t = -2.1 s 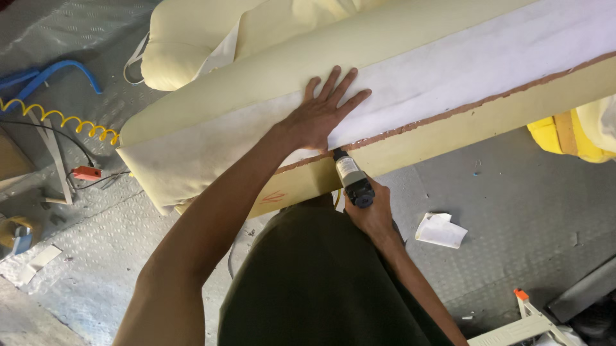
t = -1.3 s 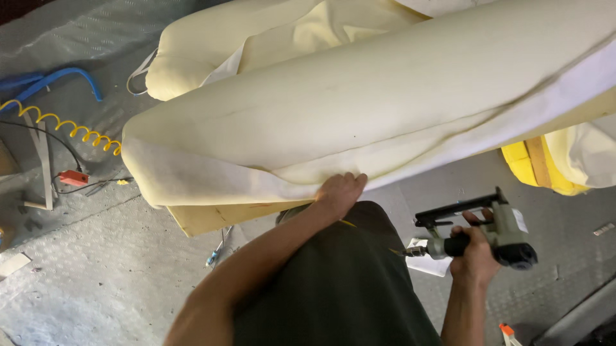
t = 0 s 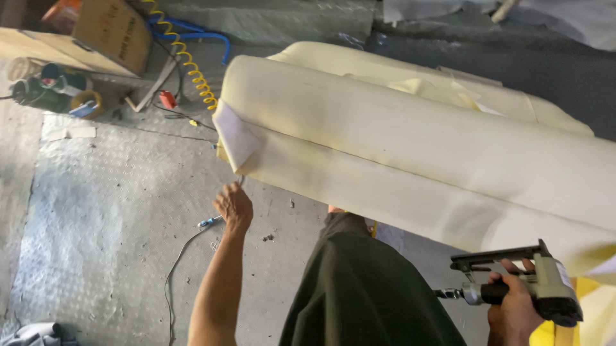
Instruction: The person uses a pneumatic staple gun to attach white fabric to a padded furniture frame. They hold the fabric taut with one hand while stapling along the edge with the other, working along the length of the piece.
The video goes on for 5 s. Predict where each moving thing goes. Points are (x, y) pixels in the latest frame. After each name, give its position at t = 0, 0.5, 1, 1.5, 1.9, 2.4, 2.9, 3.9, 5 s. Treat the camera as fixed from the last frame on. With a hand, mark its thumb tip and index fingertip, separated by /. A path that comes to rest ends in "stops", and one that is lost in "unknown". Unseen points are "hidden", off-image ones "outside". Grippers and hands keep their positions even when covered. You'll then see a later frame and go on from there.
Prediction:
pneumatic staple gun: (534, 284) (521, 245) (509, 246) (483, 310) (477, 325) (521, 325) (579, 308) (588, 283) (584, 274)
cream upholstery fabric with white backing: (424, 192) (408, 185) (408, 189) (377, 199) (371, 191) (391, 170) (451, 163) (451, 174) (448, 170)
left hand: (241, 187)/(236, 183) (226, 144)/(215, 135) (206, 136)/(211, 148) (339, 187)/(344, 176) (397, 223)/(408, 211) (403, 153)/(405, 155) (441, 145)/(444, 122) (483, 193)/(501, 153) (466, 135)/(458, 121)
right hand: (507, 276)/(543, 270) (517, 232)/(513, 217) (489, 241)/(513, 228) (476, 290)/(496, 296) (471, 308)/(489, 314) (509, 309)/(529, 314) (559, 299)/(577, 294) (574, 256)/(582, 258) (565, 248)/(574, 251)

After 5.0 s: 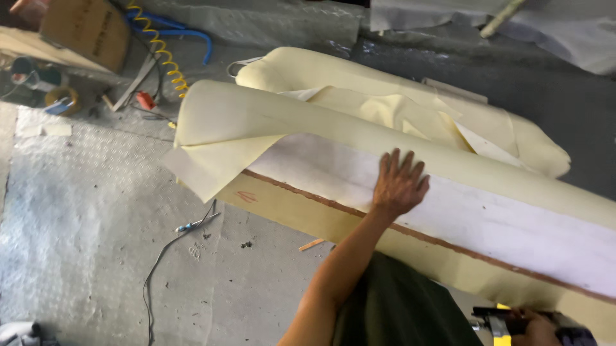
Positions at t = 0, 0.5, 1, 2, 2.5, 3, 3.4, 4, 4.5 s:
pneumatic staple gun: (534, 325) (541, 323) (504, 302) (492, 295) (494, 296) (492, 295) (492, 293) stops
cream upholstery fabric with white backing: (419, 197) (429, 200) (448, 210) (455, 215) stops
left hand: (426, 178)/(419, 161) (449, 204)/(446, 176) (494, 262)/(523, 210) (487, 259)/(518, 207) (488, 262)/(521, 207) (489, 260)/(520, 206) (484, 251)/(523, 208) (491, 261)/(525, 207) (481, 252)/(523, 207)
right hand: (520, 296)/(528, 299) (527, 308)/(538, 306) (482, 309)/(488, 294) (477, 304)/(478, 302) (481, 303)/(478, 304) (479, 303)/(479, 304) (483, 303)/(489, 303) (479, 302)/(485, 298) (479, 301)/(480, 291)

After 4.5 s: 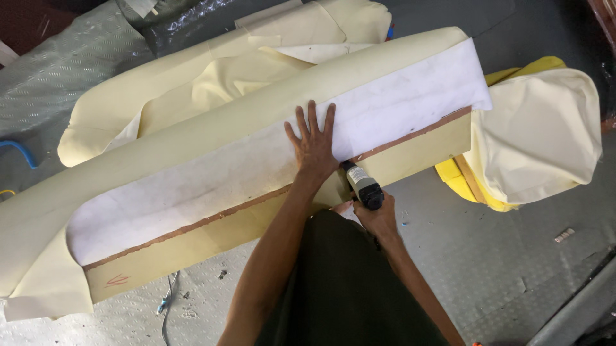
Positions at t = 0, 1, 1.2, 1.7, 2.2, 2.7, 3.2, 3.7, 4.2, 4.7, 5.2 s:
pneumatic staple gun: (363, 185) (357, 186) (358, 186) (352, 189) (351, 189) (351, 192) (350, 195) (347, 191) (342, 194) stops
left hand: (335, 162)/(329, 105) (329, 162)/(331, 106) (329, 161)/(331, 106) (327, 163)/(332, 107) (327, 163)/(332, 108) (322, 166)/(331, 109) (320, 164)/(333, 109) (315, 172)/(333, 111) (308, 177)/(331, 114) stops
right hand: (358, 202)/(356, 192) (352, 205)/(350, 196) (352, 202)/(349, 196) (342, 209)/(344, 200) (347, 206)/(344, 199) (345, 209)/(344, 200) (343, 209)/(341, 201) (341, 207)/(341, 200) (337, 212)/(334, 204) stops

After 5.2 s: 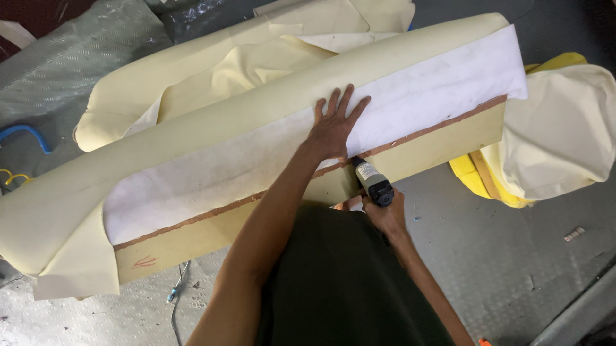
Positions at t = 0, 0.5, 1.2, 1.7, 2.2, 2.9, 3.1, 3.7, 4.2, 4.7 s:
pneumatic staple gun: (372, 181) (373, 179) (369, 182) (369, 181) (428, 192) (487, 227) (486, 218) (505, 196) (482, 176) (434, 162)
cream upholstery fabric with white backing: (316, 138) (317, 138) (314, 140) (314, 140) (316, 140) (324, 186) (326, 183) (329, 187) (313, 131) (326, 135)
left hand: (340, 162)/(367, 99) (346, 150)/(367, 99) (341, 159)/(368, 99) (342, 158)/(367, 101) (351, 149)/(355, 95) (371, 197)/(367, 180) (367, 192)/(367, 180) (383, 191)/(371, 176) (364, 107)/(358, 77) (402, 139)/(418, 85)
right hand: (367, 198)/(364, 191) (368, 196)/(365, 188) (365, 201)/(362, 192) (364, 197)/(362, 190) (411, 201)/(417, 181) (467, 225)/(483, 210) (466, 220)/(480, 202) (482, 202)/(492, 181) (465, 191)/(470, 167) (424, 182)/(421, 171)

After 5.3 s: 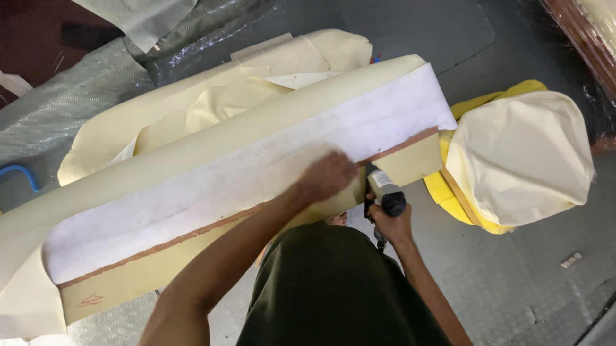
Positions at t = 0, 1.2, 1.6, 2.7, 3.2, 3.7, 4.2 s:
pneumatic staple gun: (384, 189) (391, 204) (376, 198) (370, 188) stops
left hand: (345, 176)/(349, 165) (285, 235)/(288, 218) (310, 187)/(310, 182) (331, 172)/(320, 124) (342, 168)/(318, 123) stops
right hand: (374, 206)/(371, 197) (381, 221)/(378, 209) (368, 216)/(364, 206) (363, 205)/(360, 195) stops

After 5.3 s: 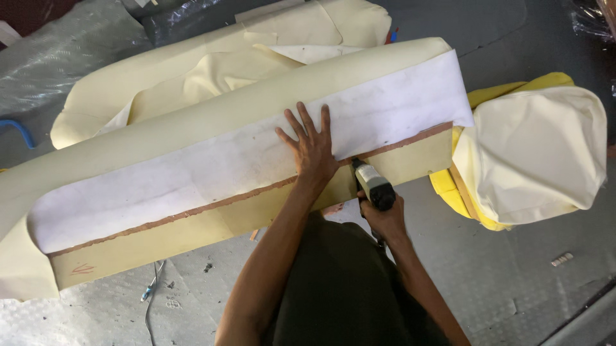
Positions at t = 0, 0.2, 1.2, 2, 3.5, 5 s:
pneumatic staple gun: (373, 184) (371, 188) (368, 184) (362, 186) (353, 189) (348, 193)
left hand: (347, 160)/(324, 108) (343, 159)/(324, 107) (339, 157)/(324, 108) (327, 152)/(324, 108) (320, 154)/(324, 108) (318, 156)/(324, 109)
right hand: (365, 202)/(362, 194) (363, 206)/(361, 198) (360, 201)/(357, 195) (356, 201)/(354, 196) (348, 206)/(345, 199) (341, 210)/(340, 204)

